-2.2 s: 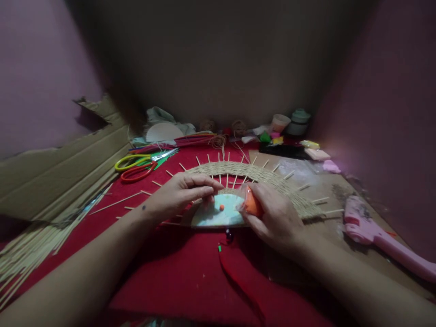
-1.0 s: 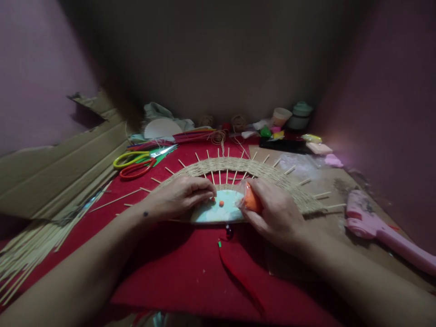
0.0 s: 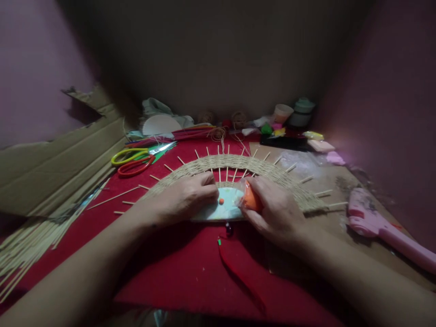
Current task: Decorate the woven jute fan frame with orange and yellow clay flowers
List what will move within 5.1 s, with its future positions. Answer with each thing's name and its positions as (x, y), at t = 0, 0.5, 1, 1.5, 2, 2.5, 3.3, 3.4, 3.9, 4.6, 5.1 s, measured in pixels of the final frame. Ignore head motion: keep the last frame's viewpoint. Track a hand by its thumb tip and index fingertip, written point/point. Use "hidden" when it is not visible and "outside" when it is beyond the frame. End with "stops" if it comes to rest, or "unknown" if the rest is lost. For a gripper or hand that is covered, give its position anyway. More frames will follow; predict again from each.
left hand: (212, 198)/(211, 204) (210, 193)/(208, 202) (210, 202)/(207, 207) (204, 199)/(205, 203) (205, 212)/(202, 219) unknown

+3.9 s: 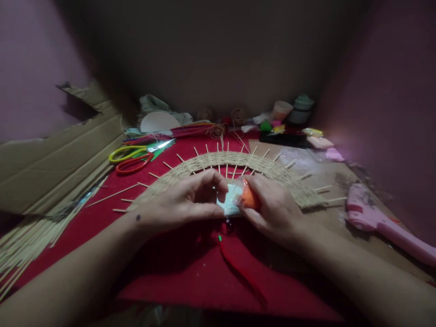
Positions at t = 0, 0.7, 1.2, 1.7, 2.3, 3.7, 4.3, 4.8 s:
small orange clay ball: hidden hidden hidden hidden hidden hidden (222, 177) (217, 169)
left hand: (226, 209)/(222, 202) (221, 191)/(225, 194) (198, 233)/(194, 254) (210, 247)/(213, 259) (231, 202)/(233, 198) (240, 200)/(243, 198) (222, 177)/(220, 180) (221, 173)/(221, 162)
right hand: (242, 199)/(241, 190) (243, 201)/(240, 191) (244, 198)/(244, 191) (244, 196)/(245, 190) (241, 200)/(240, 188) (240, 200)/(239, 189) (245, 192)/(244, 187) (245, 191)/(245, 185)

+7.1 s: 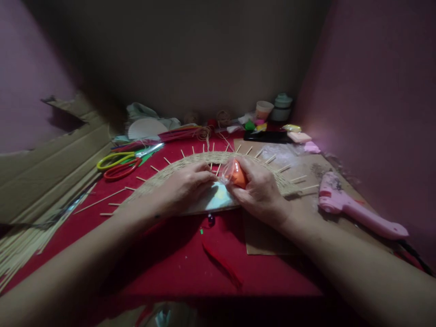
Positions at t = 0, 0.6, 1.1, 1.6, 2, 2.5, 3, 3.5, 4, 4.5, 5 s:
clear bag of orange clay: (236, 174) (234, 175) (234, 176) (234, 176) (229, 182) (228, 185) (227, 192) (230, 184) (231, 181) stops
small orange clay ball: hidden hidden hidden hidden hidden hidden hidden (201, 165) (196, 171) (191, 168) hidden
left hand: (212, 183)/(217, 183) (212, 183)/(217, 186) (215, 190)/(224, 191) (213, 185)/(217, 187) (209, 181)/(215, 179) (216, 188)/(220, 187) (221, 196)/(224, 198) (199, 170)/(201, 171) (197, 170)/(193, 167) (195, 170)/(192, 170) (193, 168)/(193, 173)
right hand: (227, 178)/(227, 170) (224, 179)/(226, 174) (225, 180)/(225, 174) (224, 181)/(227, 176) (224, 185)/(224, 179) (225, 192)/(221, 183) (216, 195)/(219, 189) (224, 186)/(224, 178) stops

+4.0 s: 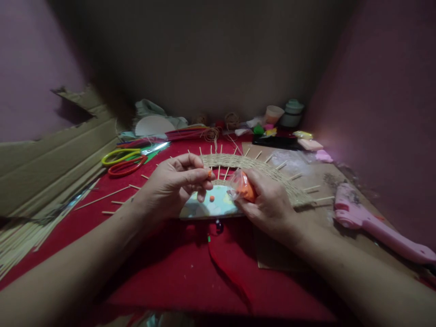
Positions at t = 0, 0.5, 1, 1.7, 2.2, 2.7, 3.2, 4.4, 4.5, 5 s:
clear bag of orange clay: (243, 186) (244, 186) (245, 185) (246, 184) (246, 184) (245, 183) (245, 184) (241, 189) (239, 191) (236, 195)
left hand: (211, 173)/(206, 169) (209, 172)/(206, 173) (207, 170)/(207, 176) (214, 182)/(217, 185) (218, 188)/(220, 188) (224, 192)/(227, 195) (220, 189)/(222, 192) (221, 190)/(229, 187) (224, 192)/(231, 189) (229, 198)/(230, 198)
right hand: (236, 190)/(236, 180) (237, 189)/(237, 181) (238, 189)/(238, 184) (238, 187)/(239, 182) (236, 186)/(239, 182) (236, 187)/(237, 179) (237, 187)/(237, 179) (234, 192)/(236, 189) (234, 195)/(234, 189) (229, 197)/(229, 183)

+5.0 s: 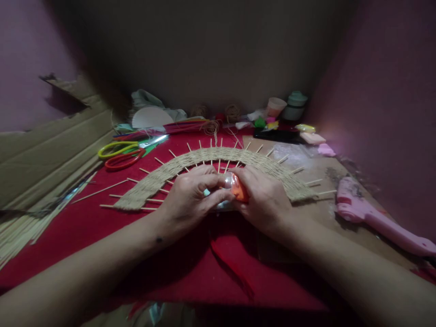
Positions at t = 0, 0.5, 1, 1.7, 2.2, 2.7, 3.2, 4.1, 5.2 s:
clear bag of orange clay: (236, 188) (235, 188) (241, 183) (243, 181) (243, 182) (244, 181) (243, 178) (249, 168) (242, 177)
small orange clay ball: hidden hidden (226, 178) (208, 164) (205, 164) hidden hidden hidden (189, 146)
left hand: (230, 191)/(231, 192) (232, 194)/(229, 199) (227, 185)/(226, 182) (208, 159)/(205, 164) (208, 156)/(214, 163) (213, 166)/(215, 164) (213, 171)/(222, 164) (210, 164)/(207, 171) (194, 141)/(198, 150)
right hand: (229, 190)/(230, 177) (228, 189)/(230, 179) (236, 185)/(234, 176) (239, 183)/(237, 180) (238, 184)/(237, 179) (239, 184)/(237, 179) (235, 186)/(236, 173) (238, 172)/(240, 157) (232, 185)/(233, 159)

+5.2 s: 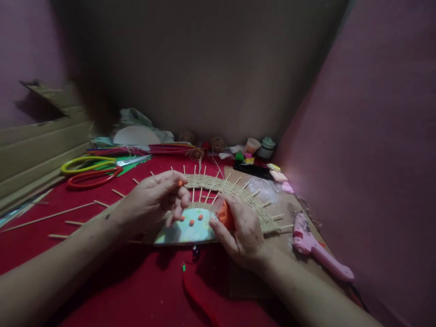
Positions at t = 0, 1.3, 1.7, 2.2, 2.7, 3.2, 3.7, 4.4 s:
clear bag of orange clay: (223, 213) (242, 195) (237, 197) (236, 197) (234, 199) (232, 237) (222, 257) (222, 257)
left hand: (186, 180)/(188, 185) (197, 216)/(198, 213) (205, 227)/(206, 225) (204, 229)/(206, 224) (204, 228)/(207, 227) (200, 219)/(203, 215) (206, 228)/(211, 228) (206, 232)/(208, 234)
right hand: (214, 221)/(217, 197) (233, 198)/(235, 189) (228, 199)/(231, 190) (228, 200)/(229, 193) (226, 201)/(227, 194) (220, 212)/(215, 217) (207, 227)/(207, 235) (206, 228)/(210, 235)

